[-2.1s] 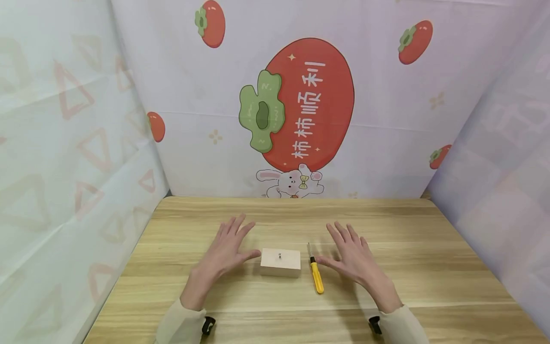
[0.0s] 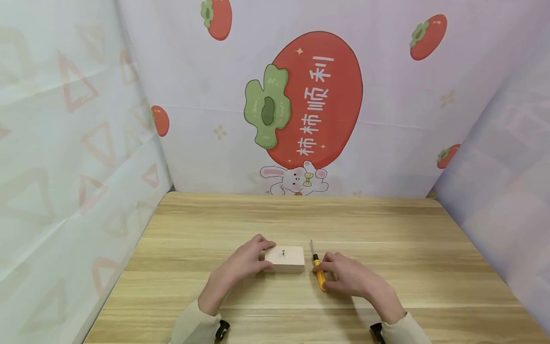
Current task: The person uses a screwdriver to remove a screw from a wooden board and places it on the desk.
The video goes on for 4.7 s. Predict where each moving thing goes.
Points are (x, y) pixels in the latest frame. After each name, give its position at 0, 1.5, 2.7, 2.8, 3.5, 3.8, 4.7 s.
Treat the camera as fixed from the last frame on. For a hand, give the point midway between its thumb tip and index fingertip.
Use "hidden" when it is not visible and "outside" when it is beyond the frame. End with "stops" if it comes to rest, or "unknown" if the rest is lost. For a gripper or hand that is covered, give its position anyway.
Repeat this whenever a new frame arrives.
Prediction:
yellow-handled screwdriver: (318, 266) (318, 244) (290, 234) (288, 234) stops
right hand: (319, 282) (317, 248) (292, 229) (290, 229) (283, 225) stops

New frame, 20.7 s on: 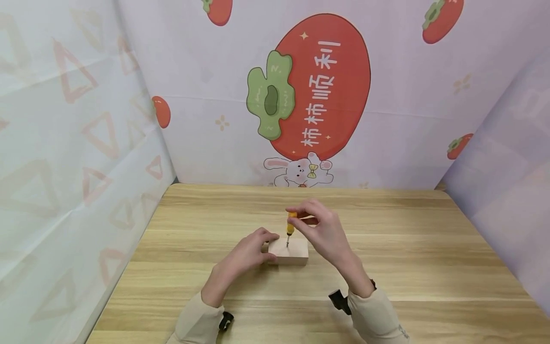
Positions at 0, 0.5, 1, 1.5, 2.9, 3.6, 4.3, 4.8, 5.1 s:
right hand: (287, 218) (287, 220) (288, 219) (290, 217) (291, 220) (291, 221) (290, 221) (292, 220) (299, 220)

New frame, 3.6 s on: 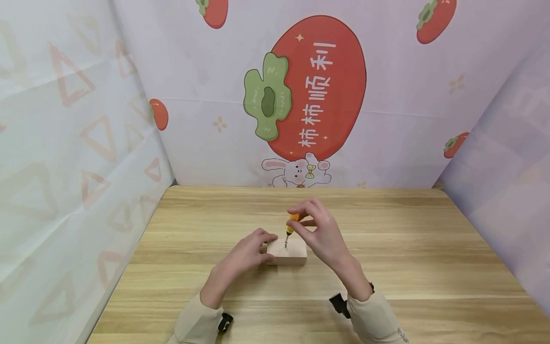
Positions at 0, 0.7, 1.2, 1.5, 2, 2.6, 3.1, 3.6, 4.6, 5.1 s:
yellow-handled screwdriver: (290, 228) (291, 227) (291, 229) (296, 228) (297, 228) (314, 228) (321, 230) (325, 234) (323, 254) (323, 258)
small metal screw: (286, 246) (286, 246) (287, 245) (287, 247) (286, 241) (287, 242) (287, 237) (276, 238) (265, 241) (261, 245)
left hand: (277, 249) (277, 249) (277, 250) (279, 251) (290, 246) (290, 245) (290, 240) (280, 241) (268, 244) (260, 249)
right hand: (288, 221) (287, 221) (289, 220) (296, 220) (299, 221) (317, 224) (325, 231) (327, 238) (323, 270) (324, 276)

